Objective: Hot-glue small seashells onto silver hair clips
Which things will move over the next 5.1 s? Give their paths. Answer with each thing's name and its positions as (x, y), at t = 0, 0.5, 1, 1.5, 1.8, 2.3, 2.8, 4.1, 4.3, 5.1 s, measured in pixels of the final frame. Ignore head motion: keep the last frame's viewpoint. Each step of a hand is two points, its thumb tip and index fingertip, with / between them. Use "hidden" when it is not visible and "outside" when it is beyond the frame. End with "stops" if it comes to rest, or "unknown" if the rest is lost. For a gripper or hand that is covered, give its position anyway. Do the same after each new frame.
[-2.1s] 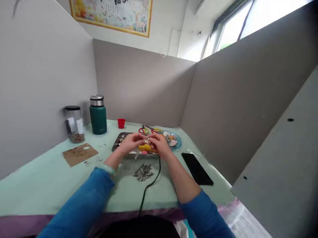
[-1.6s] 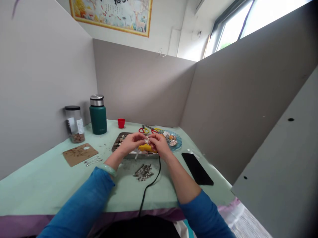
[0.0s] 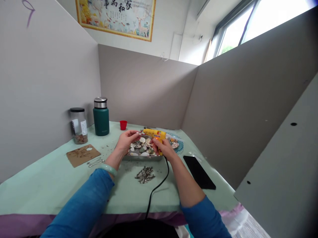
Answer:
right hand: (154, 139)/(150, 144) (151, 141)/(150, 147) (151, 141)/(150, 147) (151, 141)/(151, 147) (151, 141)/(151, 147) (151, 141)/(151, 148) stops

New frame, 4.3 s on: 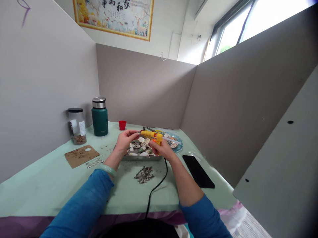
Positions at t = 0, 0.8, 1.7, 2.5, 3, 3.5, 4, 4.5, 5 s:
yellow hot glue gun: (154, 136) (155, 135) (147, 149) stops
silver hair clip: (139, 134) (139, 133) (146, 139) stops
left hand: (139, 134)/(138, 132) (138, 133)/(138, 132) (145, 140)/(146, 138) stops
right hand: (149, 142)/(153, 149) (151, 140)/(153, 148) (150, 140)/(148, 138) (151, 143)/(147, 142) stops

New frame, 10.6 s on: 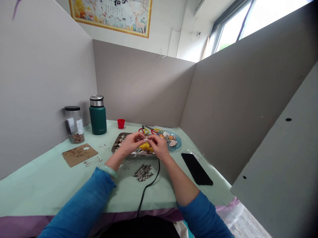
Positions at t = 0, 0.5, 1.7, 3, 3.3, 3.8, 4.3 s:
small white seashell: (146, 138) (146, 138) (147, 138) (165, 141) (165, 141) hidden hidden
silver hair clip: (146, 139) (146, 139) (146, 139) (164, 141) (164, 141) hidden hidden
left hand: (147, 141)/(145, 139) (147, 141)/(145, 140) (147, 140)/(145, 139) (144, 135)/(142, 133) (144, 135)/(142, 135) stops
right hand: (148, 140)/(147, 140) (147, 140)/(146, 141) (148, 139)/(148, 140) (167, 141)/(166, 141) (167, 143)/(165, 143) stops

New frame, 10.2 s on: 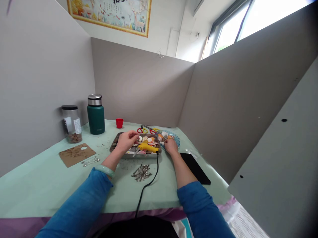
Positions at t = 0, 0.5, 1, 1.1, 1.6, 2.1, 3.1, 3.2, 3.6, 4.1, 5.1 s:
small greenish seashell: hidden hidden hidden hidden (133, 140) (126, 138) (123, 133) (123, 134) (127, 133) (129, 133) (139, 134)
silver hair clip: hidden hidden hidden hidden hidden hidden hidden hidden (135, 171) (135, 155) (142, 133)
left hand: (141, 135)/(139, 136) (137, 134)/(136, 135) (126, 142)/(129, 140) (125, 146)/(129, 143) (130, 144)/(133, 143) (129, 133)/(132, 134) (122, 129)/(127, 131) (124, 128)/(127, 131) (127, 129)/(127, 130) (129, 130)/(130, 130) (141, 140)/(141, 131)
right hand: (166, 143)/(163, 143) (165, 143)/(164, 144) (164, 141)/(164, 143) (164, 141)/(164, 143) (163, 141)/(163, 142) (162, 141)/(162, 142) (151, 139)/(149, 141) (145, 144)/(144, 146) (138, 169)/(136, 171) (139, 153)/(138, 155) (144, 136)/(142, 135)

